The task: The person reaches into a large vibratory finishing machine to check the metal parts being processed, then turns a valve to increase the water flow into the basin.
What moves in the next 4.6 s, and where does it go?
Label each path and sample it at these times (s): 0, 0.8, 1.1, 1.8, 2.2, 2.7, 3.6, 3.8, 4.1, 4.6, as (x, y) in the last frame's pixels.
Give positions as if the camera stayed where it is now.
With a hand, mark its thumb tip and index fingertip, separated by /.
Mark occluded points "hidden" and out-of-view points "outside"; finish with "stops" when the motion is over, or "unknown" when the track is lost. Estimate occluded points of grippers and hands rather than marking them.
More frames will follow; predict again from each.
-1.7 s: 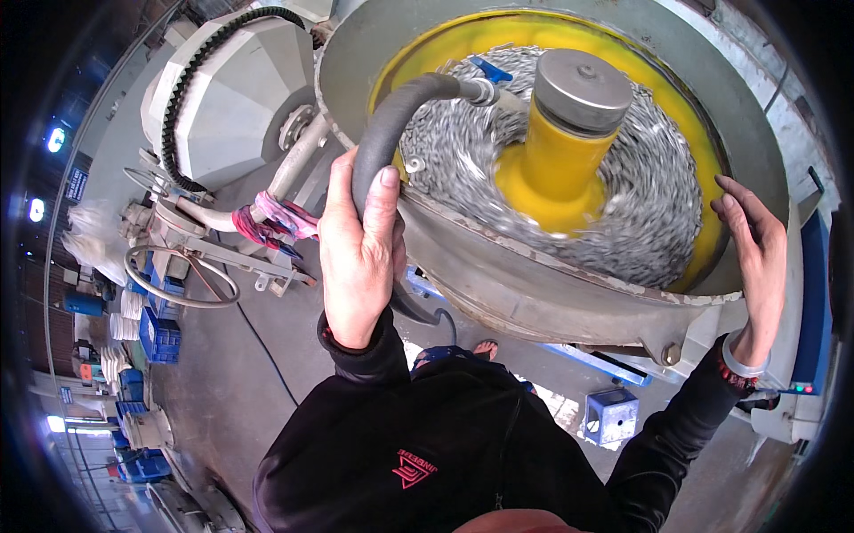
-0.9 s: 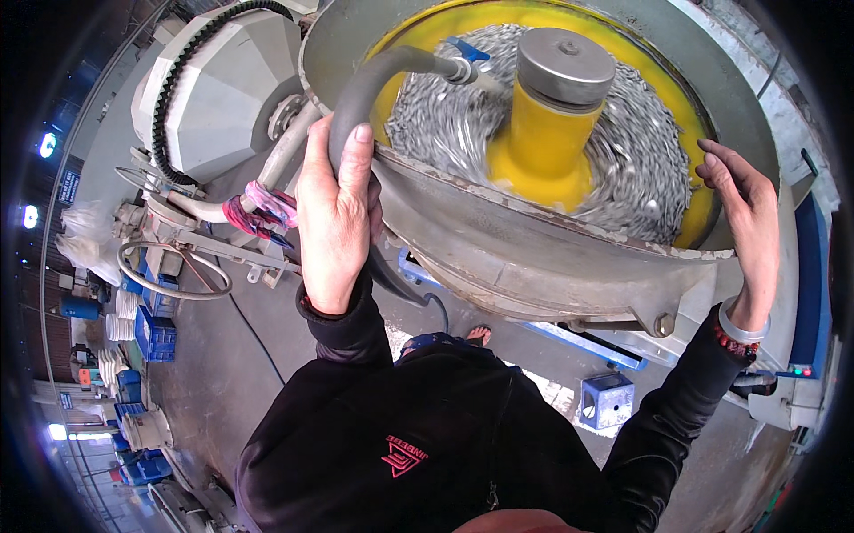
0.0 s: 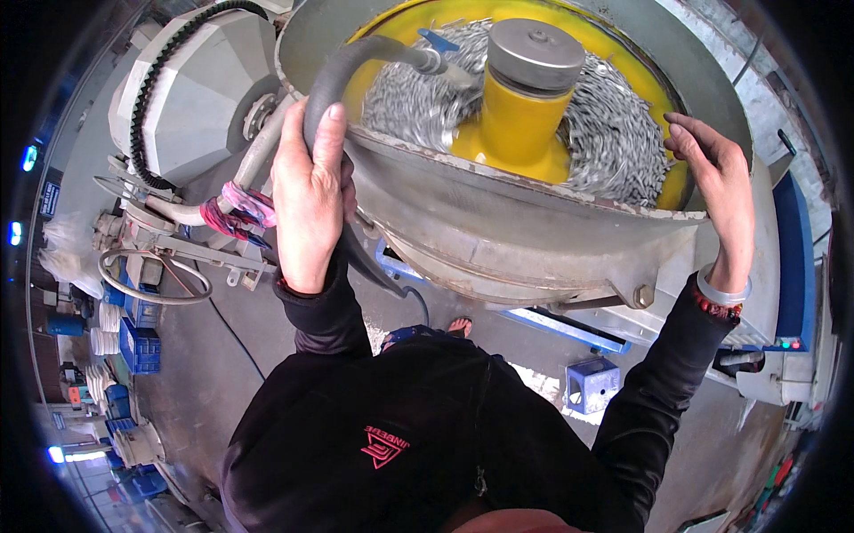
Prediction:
right hand: (679, 132)/(674, 121) (700, 110)/(759, 91) (696, 111)/(751, 84) (693, 116)/(734, 80) (694, 121)/(721, 85) (691, 120)/(711, 81) (691, 120)/(708, 86) (689, 122)/(706, 87) (689, 124)/(702, 89) (686, 125)/(687, 104)

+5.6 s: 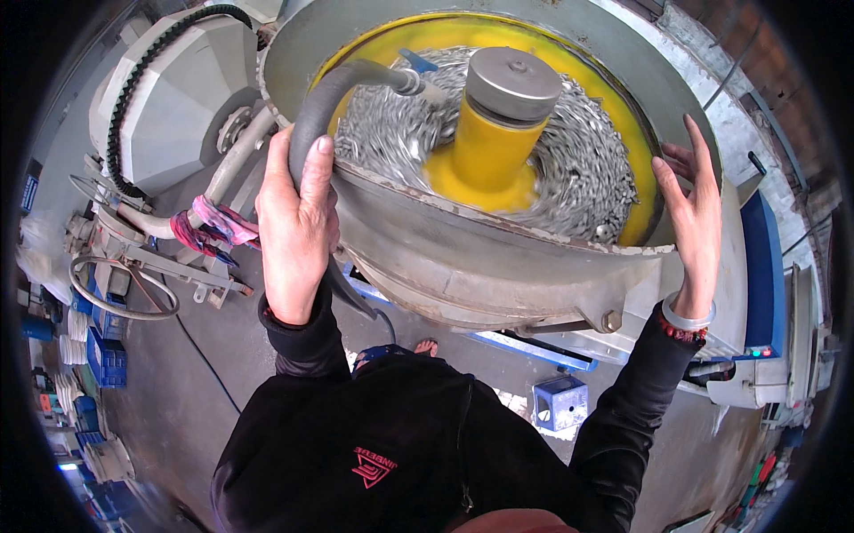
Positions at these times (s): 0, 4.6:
grey water hose with blue-handled valve: (314, 119) (353, 356)
left hand: (324, 138)/(322, 135) (294, 371)/(291, 362)
right hand: (658, 159)/(687, 119) (386, 72)/(404, 63)

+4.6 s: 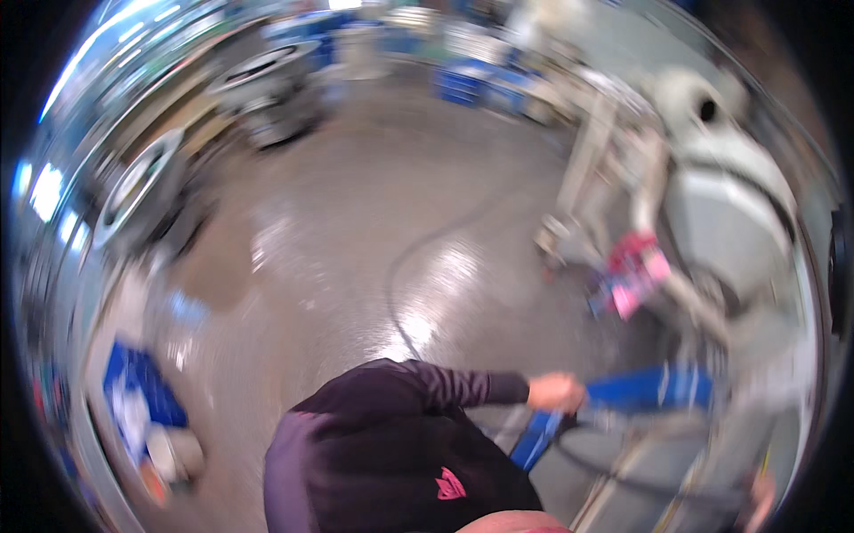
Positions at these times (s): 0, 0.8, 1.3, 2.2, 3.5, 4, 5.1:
grey water hose with blue-handled valve: (594, 469) (733, 467) (740, 454) (740, 445) (741, 447) (745, 443) (739, 450)
left hand: (571, 407)/(576, 402) (707, 479)/(710, 479) (718, 467)/(714, 469) (715, 464)/(704, 465) stops

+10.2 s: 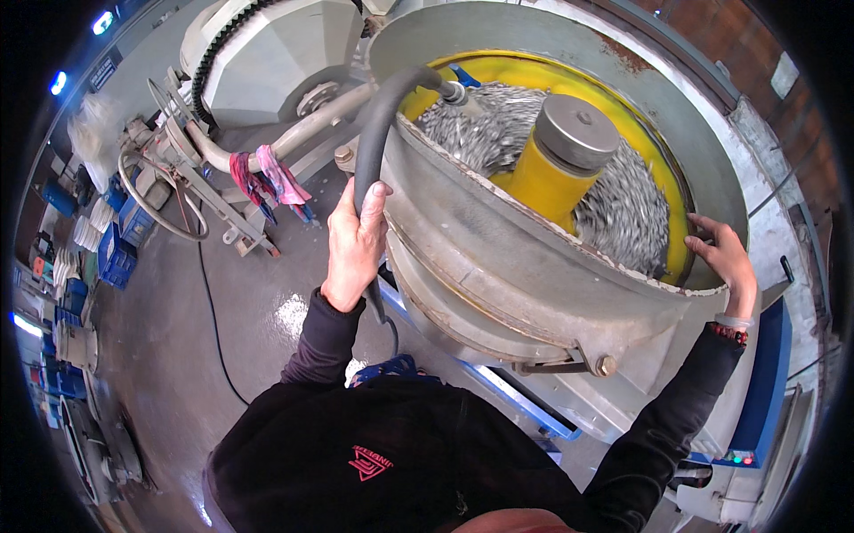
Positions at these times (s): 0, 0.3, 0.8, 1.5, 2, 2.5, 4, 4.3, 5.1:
grey water hose with blue-handled valve: (375, 129) (363, 117) stops
right hand: (691, 242)/(695, 216) (692, 236)/(698, 198) (704, 236)/(705, 197) (705, 238)/(703, 201) (695, 238)/(695, 212) (693, 237)/(693, 213) (692, 236)/(698, 200) (697, 238)/(702, 200) (691, 238)/(697, 208)

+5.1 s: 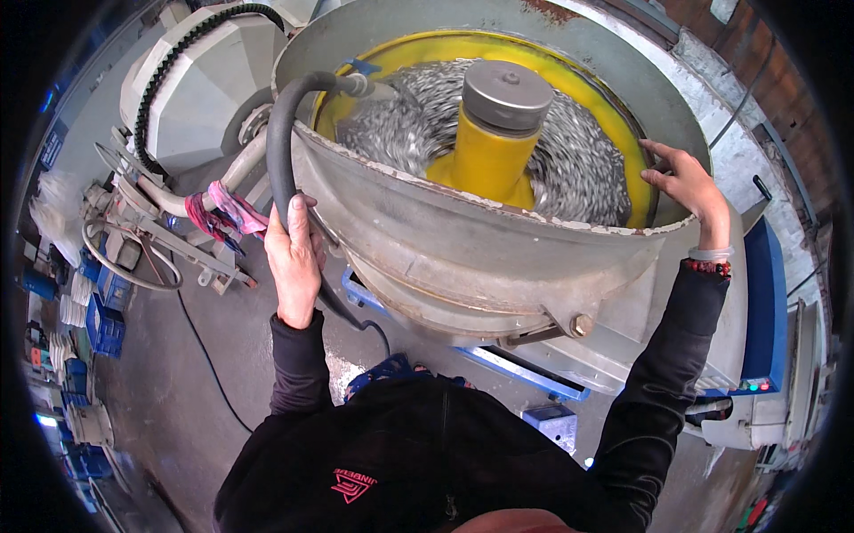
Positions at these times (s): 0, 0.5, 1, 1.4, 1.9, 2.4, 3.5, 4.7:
grey water hose with blue-handled valve: (279, 139) (280, 144) (282, 144) (294, 144) (293, 144) (279, 132) (297, 142) (299, 139)
right hand: (646, 175)/(647, 143) (648, 175)/(645, 143) (649, 173)/(645, 143) (650, 176)/(645, 148) (649, 177)/(639, 144) (653, 147)/(655, 128) (651, 156)/(654, 130) (655, 160)/(658, 135)

